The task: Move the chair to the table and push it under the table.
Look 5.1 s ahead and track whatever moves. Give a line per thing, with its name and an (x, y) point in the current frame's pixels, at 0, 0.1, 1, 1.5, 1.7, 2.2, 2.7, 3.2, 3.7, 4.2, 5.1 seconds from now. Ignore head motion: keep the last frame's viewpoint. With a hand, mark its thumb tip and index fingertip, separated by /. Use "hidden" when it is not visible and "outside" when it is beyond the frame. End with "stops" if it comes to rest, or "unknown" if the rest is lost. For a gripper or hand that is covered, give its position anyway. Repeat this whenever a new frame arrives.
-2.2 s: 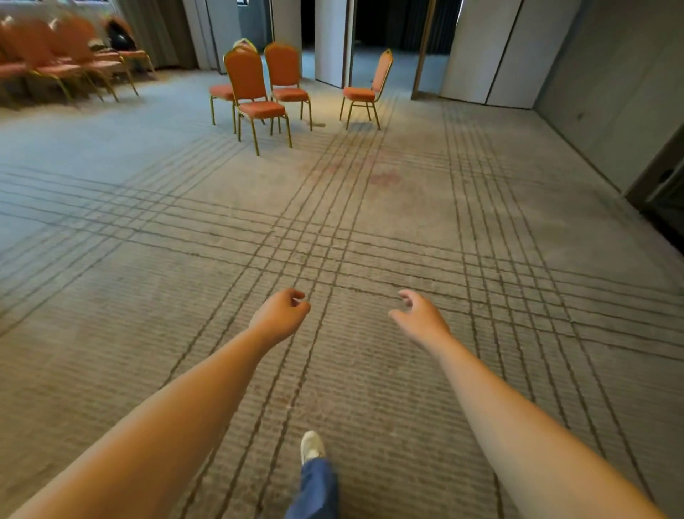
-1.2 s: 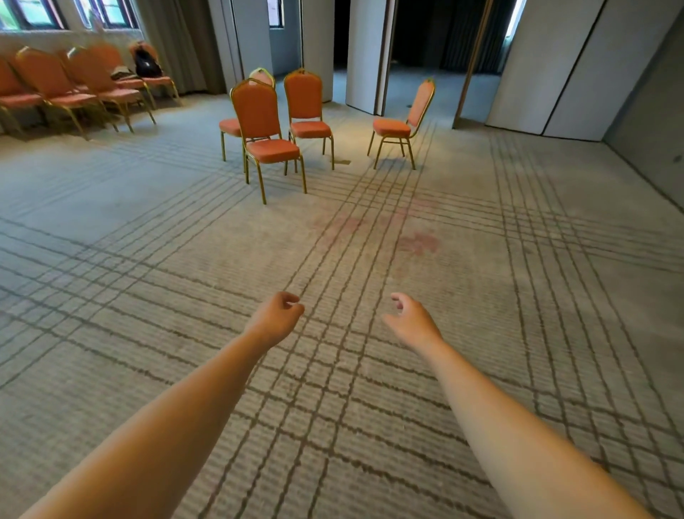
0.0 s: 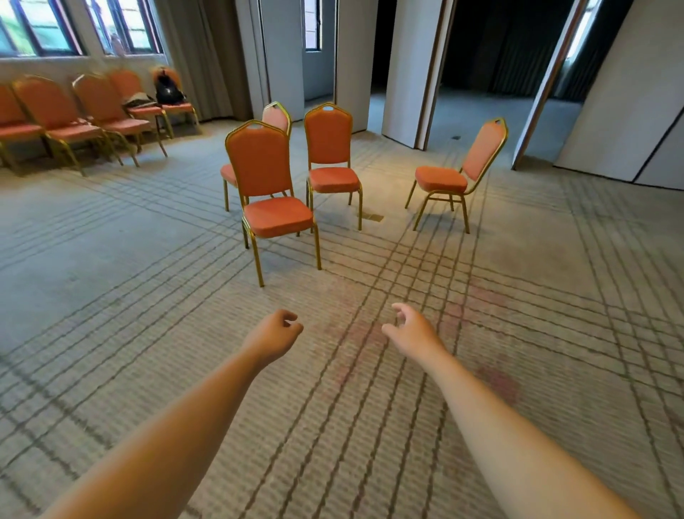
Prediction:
left hand: (303, 321)/(293, 316) (306, 294)/(297, 290) (309, 177)/(305, 181) (298, 160)/(296, 165) (287, 161)/(285, 166) (265, 169)/(263, 175) (267, 177)/(267, 183) (277, 196)/(277, 202) (277, 219)/(279, 227) (275, 222)/(282, 227) (278, 218)/(287, 227)
right hand: (382, 319)/(391, 302) (377, 289)/(385, 276) (342, 170)/(345, 168) (320, 145)/(318, 144) (305, 145)/(304, 144) (278, 148)/(274, 149) (264, 156)/(259, 161) (267, 177)/(264, 181) (265, 194)/(260, 197) (261, 200)/(263, 204) (263, 196)/(267, 201)

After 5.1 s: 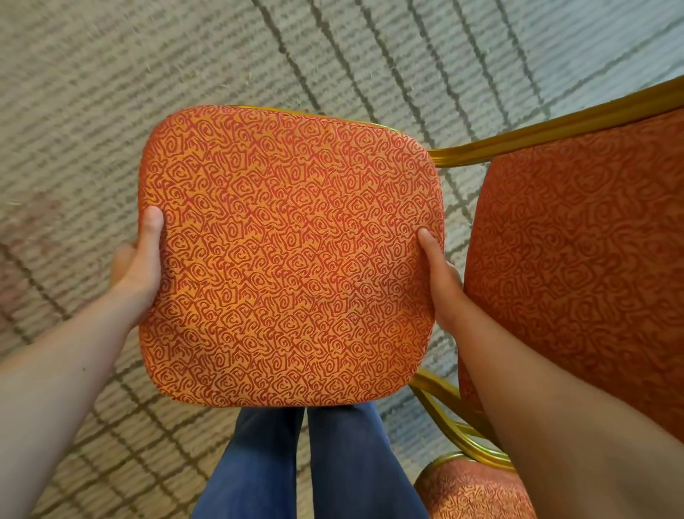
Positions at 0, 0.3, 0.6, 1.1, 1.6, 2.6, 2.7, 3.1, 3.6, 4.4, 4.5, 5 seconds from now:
left hand: (149, 207)/(164, 238) (67, 221)/(108, 264) outside/(4, 307) unknown
right hand: (417, 233)/(405, 244) (426, 228)/(410, 244) (468, 235)/(428, 258) unknown

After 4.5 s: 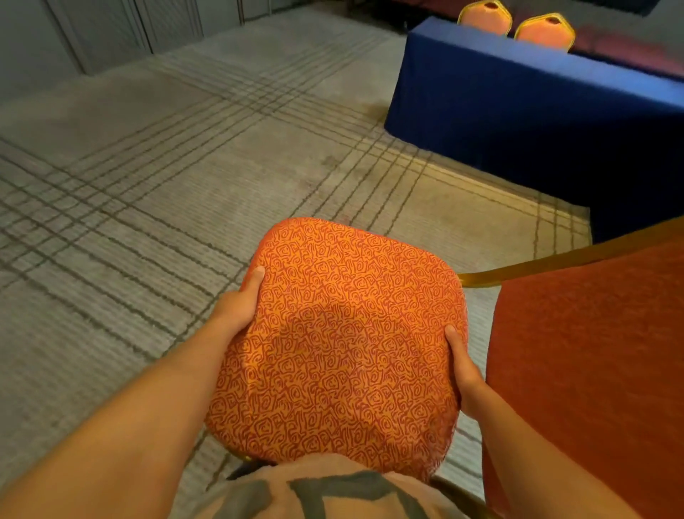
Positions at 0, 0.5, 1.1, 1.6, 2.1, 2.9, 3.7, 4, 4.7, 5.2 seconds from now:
left hand: (262, 267)/(248, 298) (240, 152)/(233, 188) (252, 89)/(247, 121) (235, 45)/(233, 75) (244, 16)/(242, 41) outside/(274, 12) outside outside outside outside
right hand: (448, 326)/(432, 342) (387, 185)/(385, 219) (360, 109)/(361, 146) (323, 70)/(325, 101) (314, 21)/(318, 49) outside/(333, 24) outside/(369, 0) outside/(374, 2) outside outside

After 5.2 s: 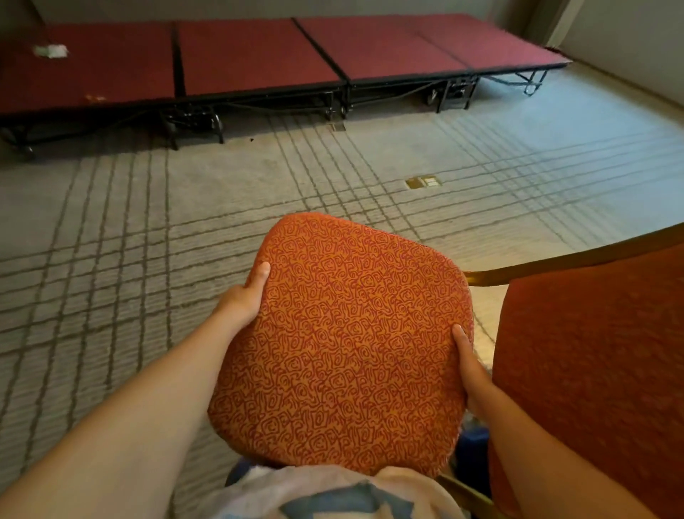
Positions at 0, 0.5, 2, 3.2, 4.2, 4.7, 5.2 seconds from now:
left hand: (266, 262)/(252, 296) (360, 168)/(343, 196) (621, 73)/(592, 102) outside outside outside outside
right hand: (463, 323)/(442, 331) (477, 241)/(464, 268) (650, 128)/(626, 164) outside outside outside/(674, 172) outside/(671, 179)

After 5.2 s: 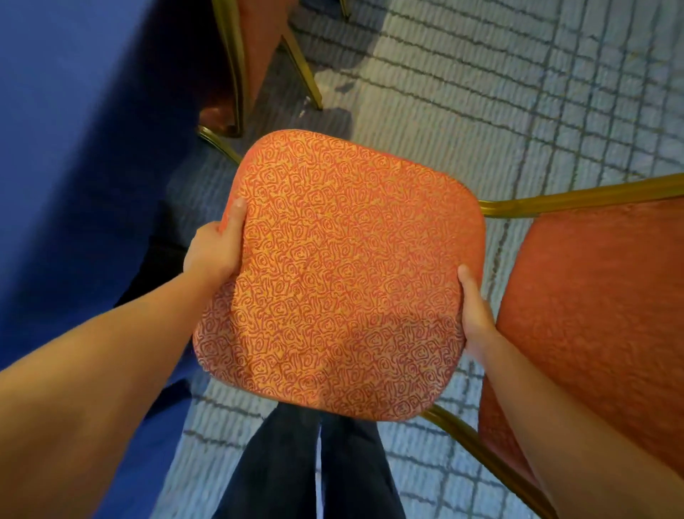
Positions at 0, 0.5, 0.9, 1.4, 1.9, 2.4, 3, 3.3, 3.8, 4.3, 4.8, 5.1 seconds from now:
left hand: (243, 196)/(247, 243) (267, 224)/(265, 251) (279, 230)/(276, 257) (286, 228)/(277, 245) (319, 253)/(317, 254) (354, 320)/(356, 335) (434, 465)/(428, 450) (505, 510)/(492, 486) (586, 422)/(581, 427) (533, 398)/(563, 423) (509, 388)/(510, 396) (506, 406)/(493, 421)
right hand: (460, 262)/(440, 289) (422, 273)/(411, 288) (417, 276)/(408, 291) (422, 286)/(423, 297) (403, 310)/(399, 313) (442, 338)/(439, 326) (555, 438)/(538, 400) (658, 468)/(634, 401) (664, 387)/(625, 337) (586, 341)/(549, 295) (558, 314)/(529, 287) (549, 280)/(531, 266)

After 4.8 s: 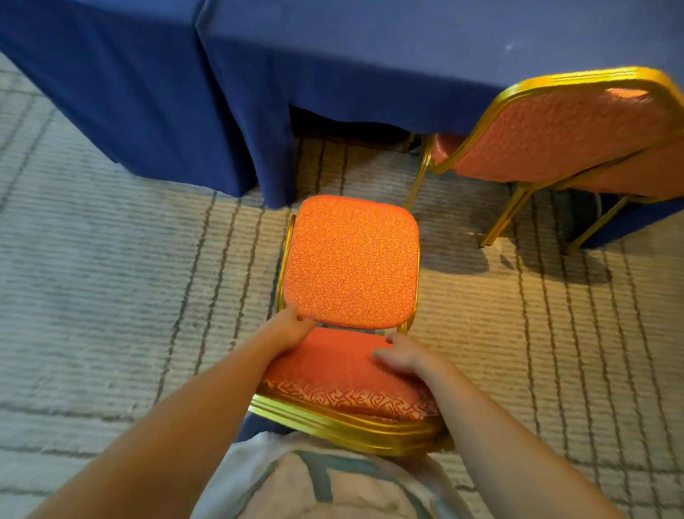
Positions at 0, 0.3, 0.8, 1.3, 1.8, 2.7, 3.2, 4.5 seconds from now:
orange banquet chair with gold frame: (351, 278) (351, 278) (351, 278) (351, 278) (351, 278) (354, 148) (369, 143) (393, 52)
left hand: (309, 323)/(301, 334) (293, 330)/(276, 334) (296, 338)/(262, 343) (298, 335)/(263, 347) (294, 293)/(261, 309) (315, 107)/(289, 113) (327, 72)/(310, 85) (400, 13)/outside
right hand: (372, 353)/(386, 343) (396, 352)/(403, 353) (406, 353)/(421, 361) (404, 346)/(418, 365) (406, 306)/(412, 325) (408, 123)/(421, 144) (417, 88)/(429, 109) (444, 53)/(456, 53)

